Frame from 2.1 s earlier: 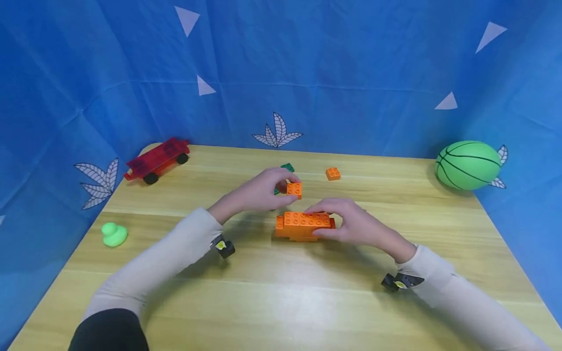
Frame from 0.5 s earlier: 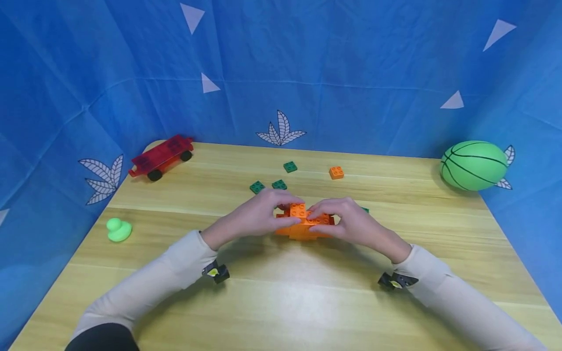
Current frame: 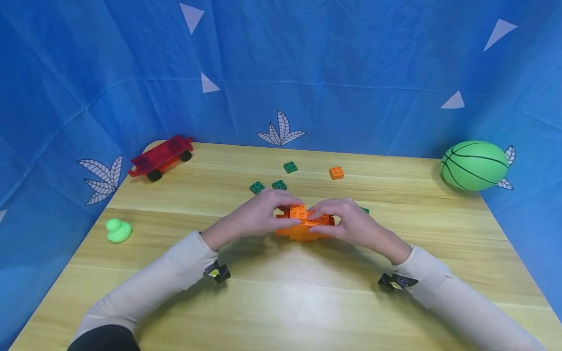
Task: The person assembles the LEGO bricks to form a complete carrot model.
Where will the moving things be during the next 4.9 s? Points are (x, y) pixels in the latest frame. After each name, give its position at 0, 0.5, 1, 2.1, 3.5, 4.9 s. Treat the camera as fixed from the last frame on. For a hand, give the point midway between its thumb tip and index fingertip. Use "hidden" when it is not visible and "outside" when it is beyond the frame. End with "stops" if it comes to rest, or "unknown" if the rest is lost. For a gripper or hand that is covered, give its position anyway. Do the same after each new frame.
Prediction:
right hand: (311, 227) (311, 226) (311, 226) (311, 226) (320, 217) (326, 177)

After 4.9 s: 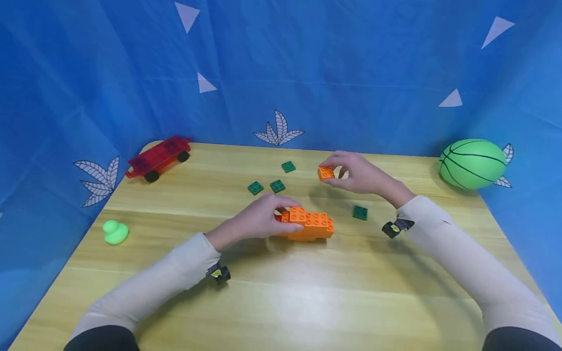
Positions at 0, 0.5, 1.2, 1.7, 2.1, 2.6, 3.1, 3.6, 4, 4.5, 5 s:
small orange LEGO brick: (326, 173) (320, 207) (314, 214) stops
right hand: (324, 177) (320, 212) (315, 221) (314, 222) (314, 223) (314, 222) (314, 223) (315, 220) (315, 227) (315, 226) (352, 199)

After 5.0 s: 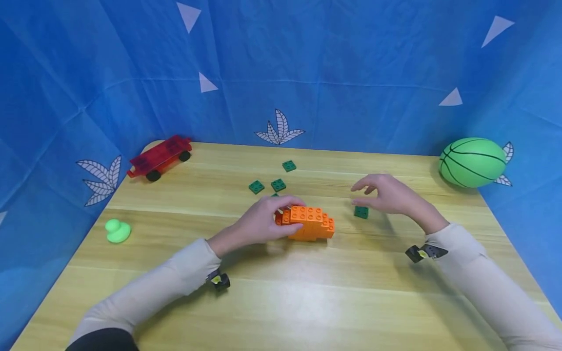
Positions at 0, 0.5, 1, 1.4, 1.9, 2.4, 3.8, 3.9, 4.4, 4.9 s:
green LEGO plate: (361, 212) (360, 207) (332, 205) (325, 212) stops
green LEGO plate: (256, 186) (256, 186) (256, 186) (256, 186) (256, 186) (256, 186) (259, 186) (258, 187) (273, 187) (290, 209)
left hand: (305, 217) (309, 216) (308, 216) (308, 217) (308, 216) (308, 216) (266, 187) (263, 187) (283, 189) (298, 211)
right hand: (352, 197) (355, 209) (326, 210) (319, 217) (317, 217) (317, 218) (310, 222) stops

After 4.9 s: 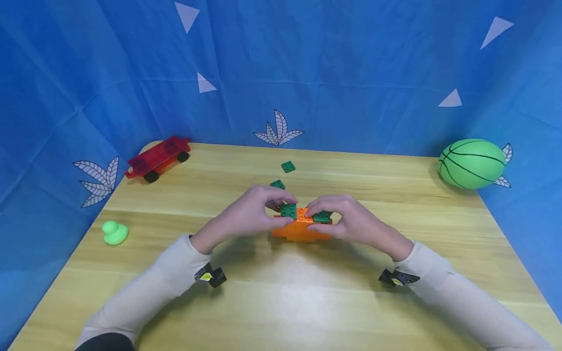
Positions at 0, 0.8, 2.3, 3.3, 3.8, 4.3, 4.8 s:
green LEGO plate: (278, 184) (278, 184) (276, 185) (309, 200) (305, 213) stops
left hand: (297, 212) (297, 215) (303, 224) stops
right hand: (309, 224) (309, 223) (276, 187) (307, 206) (303, 219) stops

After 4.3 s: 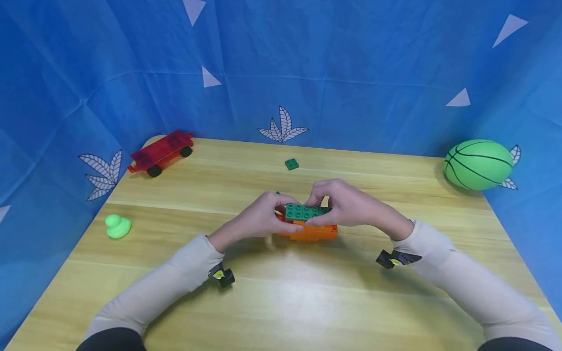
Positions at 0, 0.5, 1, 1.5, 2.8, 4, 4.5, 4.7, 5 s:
green LEGO plate: (292, 164) (292, 164) (292, 164) (292, 164) (292, 164) (315, 172) (337, 208) stops
left hand: (306, 222) (305, 223) (281, 190) (282, 198) (299, 195) (313, 215) (315, 220) stops
right hand: (308, 220) (307, 220) (307, 217) (307, 217) (313, 178) (311, 177) (332, 214) (330, 216) (329, 218)

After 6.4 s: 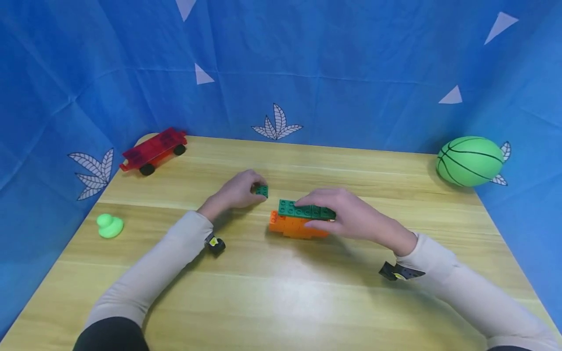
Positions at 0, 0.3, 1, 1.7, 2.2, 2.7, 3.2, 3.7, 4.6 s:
orange LEGO carrot body: (299, 226) (297, 226) (298, 225) (298, 225) (297, 225) (299, 225) (298, 225) (301, 223) (301, 190)
green LEGO plate: (317, 212) (314, 213) (315, 211) (314, 211) (314, 212) (314, 210) (315, 210) (315, 207) (318, 162)
green LEGO plate: (286, 208) (284, 207) (288, 207) (289, 207) (288, 207) (290, 208) (291, 209) (288, 206) (288, 161)
green LEGO plate: (303, 211) (300, 211) (301, 210) (300, 210) (300, 210) (300, 208) (302, 207) (302, 207) (302, 162)
green LEGO plate: (261, 190) (264, 189) (276, 200) (277, 204) (277, 204) (276, 205) (277, 206) (277, 203) (279, 157)
green LEGO plate: (328, 213) (326, 215) (325, 212) (326, 211) (325, 212) (327, 209) (328, 209) (327, 206) (327, 160)
left hand: (269, 192) (273, 190) (286, 203) (287, 206) (286, 208) (292, 210) (295, 212) (272, 220) (285, 187)
right hand: (302, 217) (301, 218) (301, 216) (301, 216) (300, 217) (308, 216) (313, 219) (324, 218) (323, 187)

